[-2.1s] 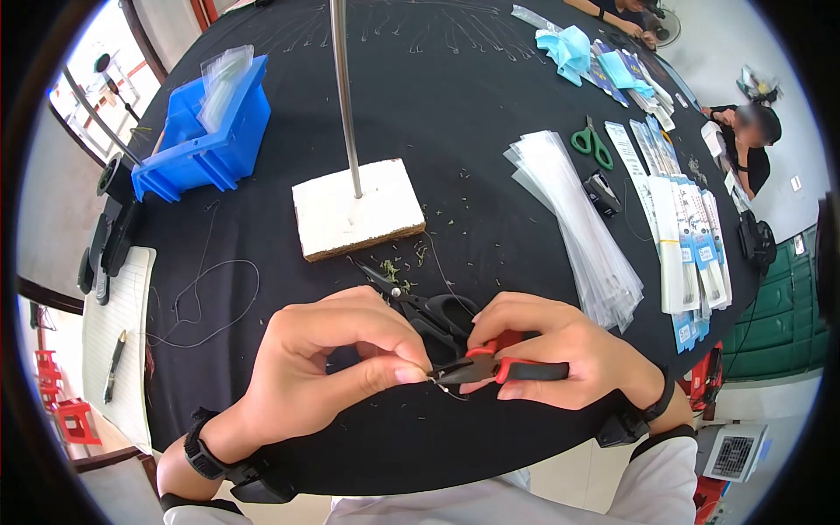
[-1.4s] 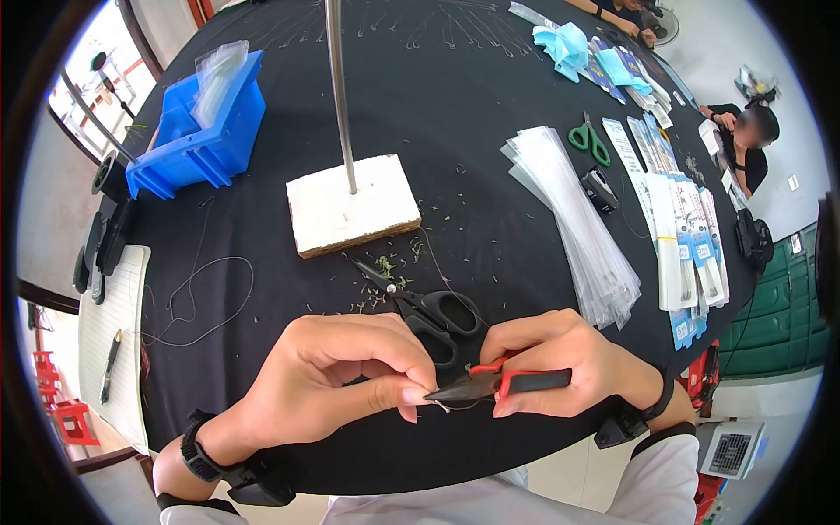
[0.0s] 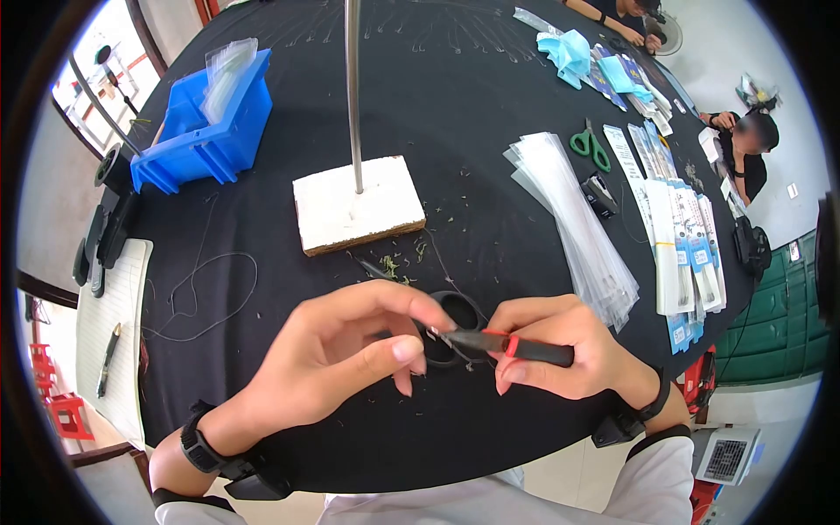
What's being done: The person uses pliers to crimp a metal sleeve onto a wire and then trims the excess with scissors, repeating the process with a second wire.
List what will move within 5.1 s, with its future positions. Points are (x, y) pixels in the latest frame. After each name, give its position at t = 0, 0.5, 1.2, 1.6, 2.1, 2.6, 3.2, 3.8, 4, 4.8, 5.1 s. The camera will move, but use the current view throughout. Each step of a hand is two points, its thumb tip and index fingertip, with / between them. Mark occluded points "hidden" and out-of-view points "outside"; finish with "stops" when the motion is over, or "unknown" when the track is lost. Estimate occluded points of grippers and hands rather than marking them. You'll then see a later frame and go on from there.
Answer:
red and black pliers: (504, 344) (486, 352) (631, 238) (681, 245) (800, 207) hidden hidden (645, 200) (584, 259) (479, 358) (462, 411)
thin wire with metal hook: (437, 336) (426, 341) (471, 207) (550, 165) (742, 121) (685, 145) (675, 256) (610, 290) (561, 317) (332, 399) (350, 403)
left hand: (417, 356)/(437, 321) (442, 382)/(458, 365) (238, 303)/(306, 377) (154, 309)/(297, 415) unknown
right hand: (498, 384)/(495, 372) (476, 385)/(494, 357) (606, 287)/(608, 281) (668, 301)/(630, 313) (817, 241)/(738, 316) unknown

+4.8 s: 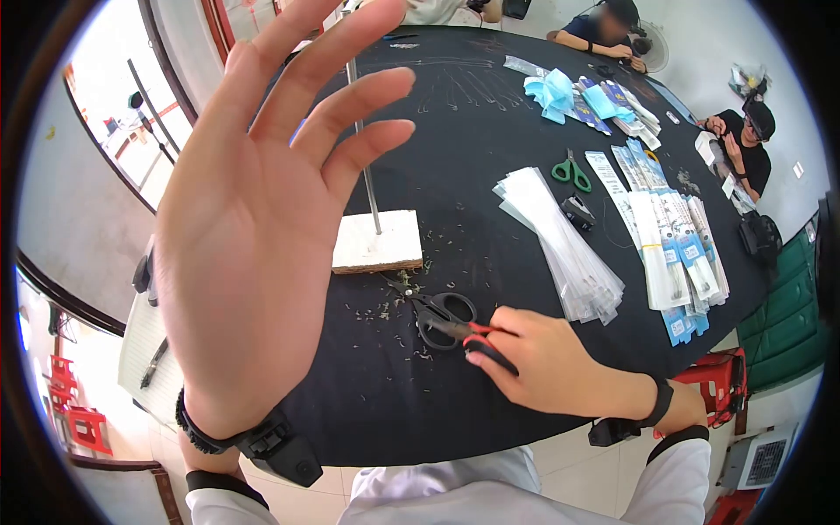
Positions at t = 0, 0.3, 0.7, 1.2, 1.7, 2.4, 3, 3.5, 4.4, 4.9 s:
red and black pliers: (471, 336) (459, 376) (525, 384) (546, 238) (480, 316) (469, 347) (493, 315) (485, 314) (475, 313) (474, 316)
thin wire with metal hook: (357, 295) (367, 309) (388, 322) (453, 255) (419, 323) (409, 316) (431, 296) (429, 293) (429, 296) (429, 300)
left hand: (218, 65)/(307, 9) (281, 97)/(338, 56) (325, 155)/(371, 151) (403, 251)/(476, 376) (321, 218)/(420, 264) (372, 238)/(438, 247) (414, 286)/(437, 294) (428, 304)/(451, 325) (419, 296)/(436, 329) (422, 297)/(440, 328)
right hand: (478, 365)/(494, 353) (462, 401)/(481, 387) (513, 418)/(536, 392) (538, 277)/(548, 267) (482, 346)/(495, 327) (474, 374)/(488, 357) (490, 346)/(509, 324) (483, 345)/(489, 323) (474, 335)/(483, 359) (473, 337)/(482, 361)

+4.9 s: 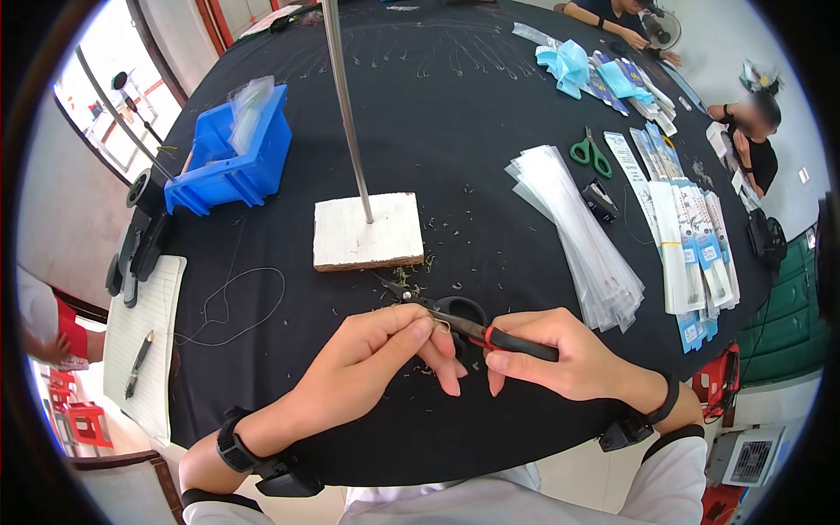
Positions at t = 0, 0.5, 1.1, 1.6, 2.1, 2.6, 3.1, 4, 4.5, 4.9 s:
red and black pliers: (488, 336) (490, 340) (487, 341) (489, 349) (495, 350) (495, 347) (501, 319) (488, 298) (472, 321) (472, 330)
thin wire with metal hook: (434, 318) (432, 319) (435, 326) (438, 331) (440, 332) (445, 338) (456, 359) (404, 305) stops
left hand: (426, 318)/(448, 355) (425, 320)/(445, 355) (426, 331)/(443, 363) (426, 334)/(436, 372) (426, 338)/(430, 375) (423, 337)/(434, 365) (435, 362)/(441, 367) (396, 319)/(418, 341) (399, 320)/(415, 334) (405, 329)/(419, 340)
right hand: (488, 365)/(495, 387) (489, 369)/(497, 391) (489, 372)/(500, 393) (496, 369)/(501, 399) (504, 365)/(504, 404) (498, 380)/(497, 384) (483, 368)/(482, 353) (488, 341)/(491, 310) (478, 352)/(480, 321) (467, 364)/(481, 337)

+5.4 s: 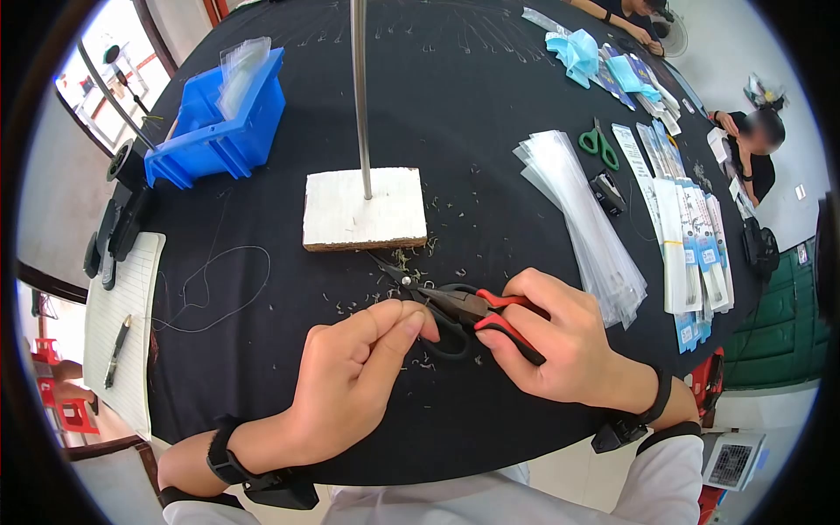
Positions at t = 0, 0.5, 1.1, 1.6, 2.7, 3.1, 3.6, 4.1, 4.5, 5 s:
red and black pliers: (487, 311) (495, 313) (492, 311) (491, 315) (496, 309) (495, 310) (502, 317) (503, 322) (501, 317) (492, 326)
thin wire with metal hook: (423, 301) (432, 303) (428, 298) (436, 309) (438, 305) (432, 297) (440, 299) (444, 292) (443, 287) (434, 293)
left hand: (411, 322)/(427, 336) (419, 321)/(436, 341) (415, 313)/(431, 342) (435, 330)/(457, 360) (429, 333)/(440, 359) (418, 312)/(435, 349) (419, 321)/(433, 361) (419, 311)/(426, 354) (417, 308)/(440, 352) (410, 302)/(450, 351)
right hand: (482, 339)/(507, 324) (482, 342)/(506, 326) (486, 342)/(492, 320) (487, 346)/(483, 328) (495, 332)/(498, 342) (502, 321)/(509, 370) (515, 312)/(522, 379) (530, 295)/(557, 387) (528, 297)/(521, 388) (515, 314)/(506, 397)

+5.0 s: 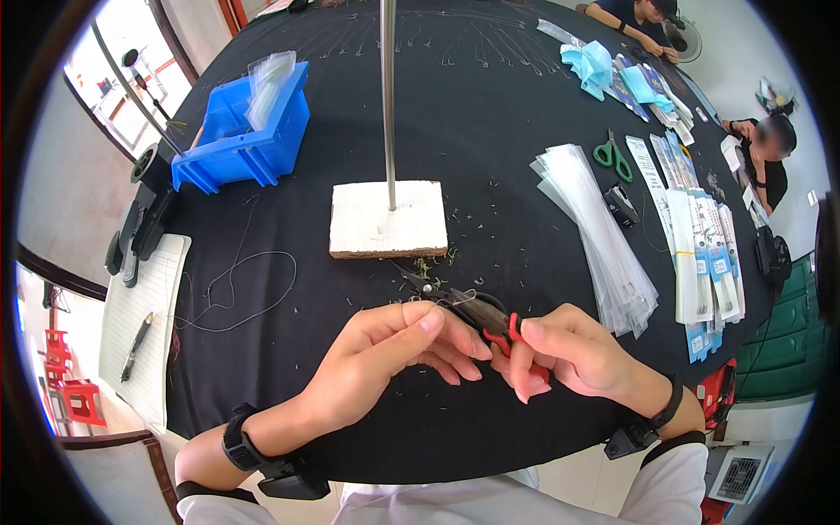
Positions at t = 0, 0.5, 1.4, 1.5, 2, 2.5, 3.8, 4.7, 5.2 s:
red and black pliers: (507, 331) (502, 330) (499, 320) (506, 310) (509, 289) stops
thin wire with metal hook: (454, 299) (447, 305) (432, 292) (422, 290) (424, 290) (438, 312) (452, 359) (433, 354) (450, 359)
left hand: (431, 306)/(467, 353) (436, 309)/(464, 357) (417, 291)/(442, 335) (413, 289)/(439, 331) (413, 280)/(460, 318) (424, 298)/(474, 323) (429, 307)/(453, 338) (435, 318)/(449, 348) (421, 303)/(442, 335)
right hand: (528, 320)/(518, 398) (509, 354)/(505, 385) (501, 350)/(498, 335) (505, 340)/(506, 326) (505, 332)/(520, 326) (453, 353)/(449, 340) (483, 379)/(479, 377) (450, 379)/(453, 371) (470, 368)/(478, 370)

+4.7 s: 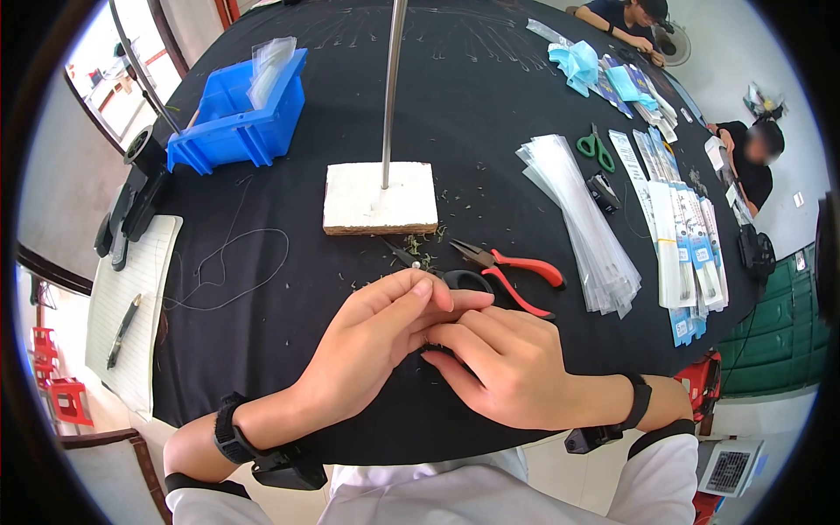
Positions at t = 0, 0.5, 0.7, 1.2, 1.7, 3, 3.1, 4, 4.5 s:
thin wire with metal hook: (427, 322) (444, 324) (463, 304) (462, 290) (447, 327) (476, 320) (475, 318) (430, 269) (424, 260)
left hand: (429, 283)/(443, 311) (416, 267)/(437, 299) (396, 253)/(420, 285) (389, 242)/(407, 283) (401, 245)/(454, 261) (451, 328)/(455, 322) (451, 329)/(457, 321) (411, 278)/(424, 281) (407, 264)/(415, 274)
right hand: (442, 350)/(445, 340) (462, 337)/(471, 337) (485, 319)/(493, 317) (493, 307)/(500, 301) (468, 343)/(469, 335) (485, 317)/(492, 318) (485, 317)/(492, 316) (516, 305)/(529, 271) (502, 286)/(512, 274)

